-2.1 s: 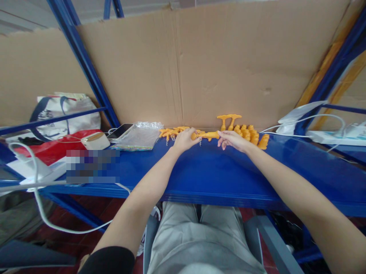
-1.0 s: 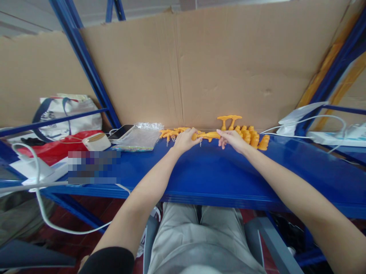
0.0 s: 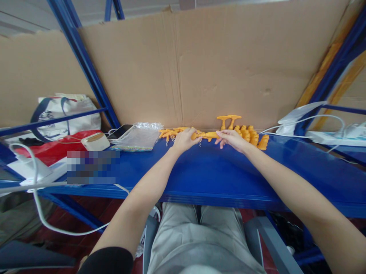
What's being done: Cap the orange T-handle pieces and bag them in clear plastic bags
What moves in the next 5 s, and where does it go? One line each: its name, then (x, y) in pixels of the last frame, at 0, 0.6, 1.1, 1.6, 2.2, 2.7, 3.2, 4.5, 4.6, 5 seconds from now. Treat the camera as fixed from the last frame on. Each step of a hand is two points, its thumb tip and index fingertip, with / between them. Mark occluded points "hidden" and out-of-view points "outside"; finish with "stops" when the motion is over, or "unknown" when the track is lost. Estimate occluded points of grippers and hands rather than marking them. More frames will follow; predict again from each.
orange T-handle corkscrew: (198, 135) (199, 135) (199, 136) (198, 135) (199, 136) (205, 139) hidden (216, 119) stops
left hand: (200, 138)/(196, 134) (201, 137)/(197, 133) (201, 138)/(197, 134) (200, 136)/(196, 133) (200, 138)/(196, 134) (206, 142)/(208, 135) (197, 136)/(199, 131) (197, 136)/(200, 135) stops
right hand: (213, 131)/(216, 137) (215, 129)/(217, 136) (215, 128)/(215, 137) (213, 133)/(215, 134) (211, 138)/(212, 137) (211, 142)/(210, 142) unknown

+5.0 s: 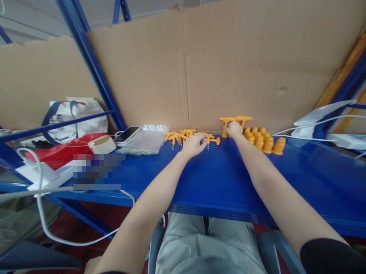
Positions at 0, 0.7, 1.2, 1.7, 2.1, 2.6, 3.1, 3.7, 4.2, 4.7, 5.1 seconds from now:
orange T-handle corkscrew: (209, 138) (209, 138) (209, 138) (209, 140) (216, 146) (214, 147) (207, 150) (206, 150) (206, 144) stops
orange plastic cap: (259, 142) (259, 142) (250, 147) (244, 149) (238, 147) (234, 148) (233, 147) (229, 151) (230, 146) stops
left hand: (205, 139)/(208, 139) (202, 146)/(207, 143) (202, 149)/(208, 145) (204, 150)/(210, 148) (216, 156)/(221, 157) (207, 150)/(217, 146) (206, 152)/(204, 150) (205, 151)/(205, 150) (207, 146)/(207, 143) (207, 145)/(207, 140) (208, 143)/(205, 139)
right hand: (223, 127)/(226, 127) (234, 127)/(236, 128) (244, 141)/(243, 142) (235, 143)/(234, 141) (229, 149)/(229, 147) (223, 150)/(225, 149) (230, 148)/(226, 143) (226, 151)/(221, 148) (224, 146)/(219, 143) (223, 145)/(219, 138) (223, 139)/(223, 141)

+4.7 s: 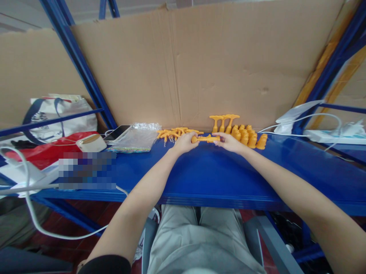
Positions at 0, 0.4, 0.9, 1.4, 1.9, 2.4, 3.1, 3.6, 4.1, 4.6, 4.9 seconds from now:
orange T-handle corkscrew: (196, 139) (196, 138) (196, 138) (196, 137) (195, 136) (196, 136) (197, 137) (205, 143) (214, 133) (221, 128) (224, 126)
orange plastic cap: (214, 139) (212, 138) (212, 137) (212, 137) (211, 135) (212, 134) (214, 136) (215, 146) (225, 138) (229, 143) (226, 142)
left hand: (197, 142)/(197, 138) (198, 140)/(196, 137) (199, 139)/(195, 136) (200, 138)/(196, 134) (199, 137)/(195, 134) (200, 137)/(196, 133) (201, 137)/(197, 134) (205, 146)/(204, 141) (199, 144)/(200, 135) (195, 143)/(195, 139) (195, 142)/(195, 143)
right hand: (212, 142)/(209, 136) (212, 136)/(212, 138) (213, 138)/(215, 138) (214, 130)/(220, 142) (212, 132)/(214, 136) (214, 131)/(216, 138) (215, 126)/(217, 140) (208, 147)/(207, 148) (221, 137)/(222, 138) (224, 135)/(225, 136) (224, 135)/(224, 136)

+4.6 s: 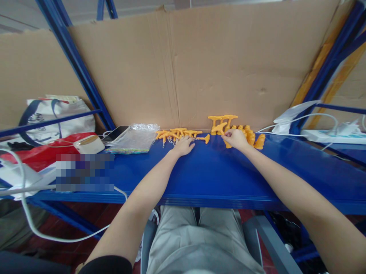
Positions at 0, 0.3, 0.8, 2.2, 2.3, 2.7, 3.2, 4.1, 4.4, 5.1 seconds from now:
orange T-handle corkscrew: (220, 129) (222, 127) (218, 121) (207, 119) stops
orange plastic cap: (228, 143) (225, 143) (217, 136) (205, 131) stops
orange plastic cap: (235, 136) (235, 136) (235, 136) (235, 136) (235, 136) (235, 136) (235, 137) (234, 139) (232, 140) (220, 141)
left hand: (194, 144)/(194, 139) (194, 143)/(193, 143) (194, 146)/(193, 146) (196, 149)/(193, 149) (196, 149)/(193, 149) (196, 149)/(193, 149) (196, 149)/(193, 149) (193, 148)/(192, 148) (194, 145)/(193, 146) (195, 141)/(195, 141)
right hand: (222, 135)/(223, 137) (222, 135)/(223, 136) (217, 129)/(217, 130) (206, 125)/(209, 125) (207, 125)/(209, 125) (208, 125)/(210, 126) (216, 128)/(216, 130) (234, 135)/(233, 134) (232, 135)/(230, 134) (217, 145)/(221, 145)

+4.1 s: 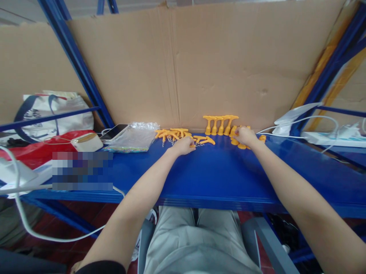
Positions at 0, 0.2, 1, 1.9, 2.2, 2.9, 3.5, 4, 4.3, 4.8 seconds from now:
orange plastic cap: (234, 140) (233, 140) (220, 141) (212, 138) (212, 137) stops
left hand: (193, 148)/(192, 148) (193, 145)/(193, 146) (195, 141)/(195, 141) (195, 141)/(195, 141) (195, 141)/(194, 142) (198, 138)/(199, 139) (198, 139)/(202, 135) (195, 139)/(195, 126) (197, 140)/(195, 132) (198, 140)/(194, 138)
right hand: (235, 136)/(233, 134) (232, 135)/(231, 135) (217, 145)/(221, 145) (212, 140)/(208, 136) (212, 139)/(208, 135) (209, 139)/(202, 136) stops

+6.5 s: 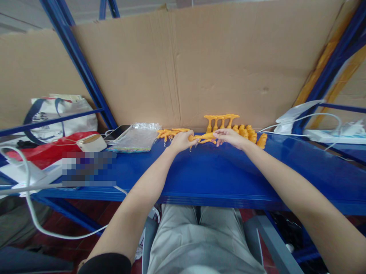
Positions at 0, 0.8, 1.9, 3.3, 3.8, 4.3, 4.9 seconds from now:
orange T-handle corkscrew: (193, 138) (194, 138) (202, 139) (202, 119) stops
orange plastic cap: (209, 136) (209, 136) (212, 141) (202, 130) stops
left hand: (198, 139)/(193, 139) (198, 140)/(193, 138) (204, 142)/(204, 135) (193, 150)/(193, 151) (193, 150)/(194, 152) (193, 150)/(193, 152) (195, 140)/(196, 141)
right hand: (209, 134)/(210, 137) (209, 132)/(213, 139) (208, 142)/(207, 142) (201, 125)/(203, 124) (202, 125)/(203, 126) (202, 125)/(205, 128) (226, 126)/(225, 129)

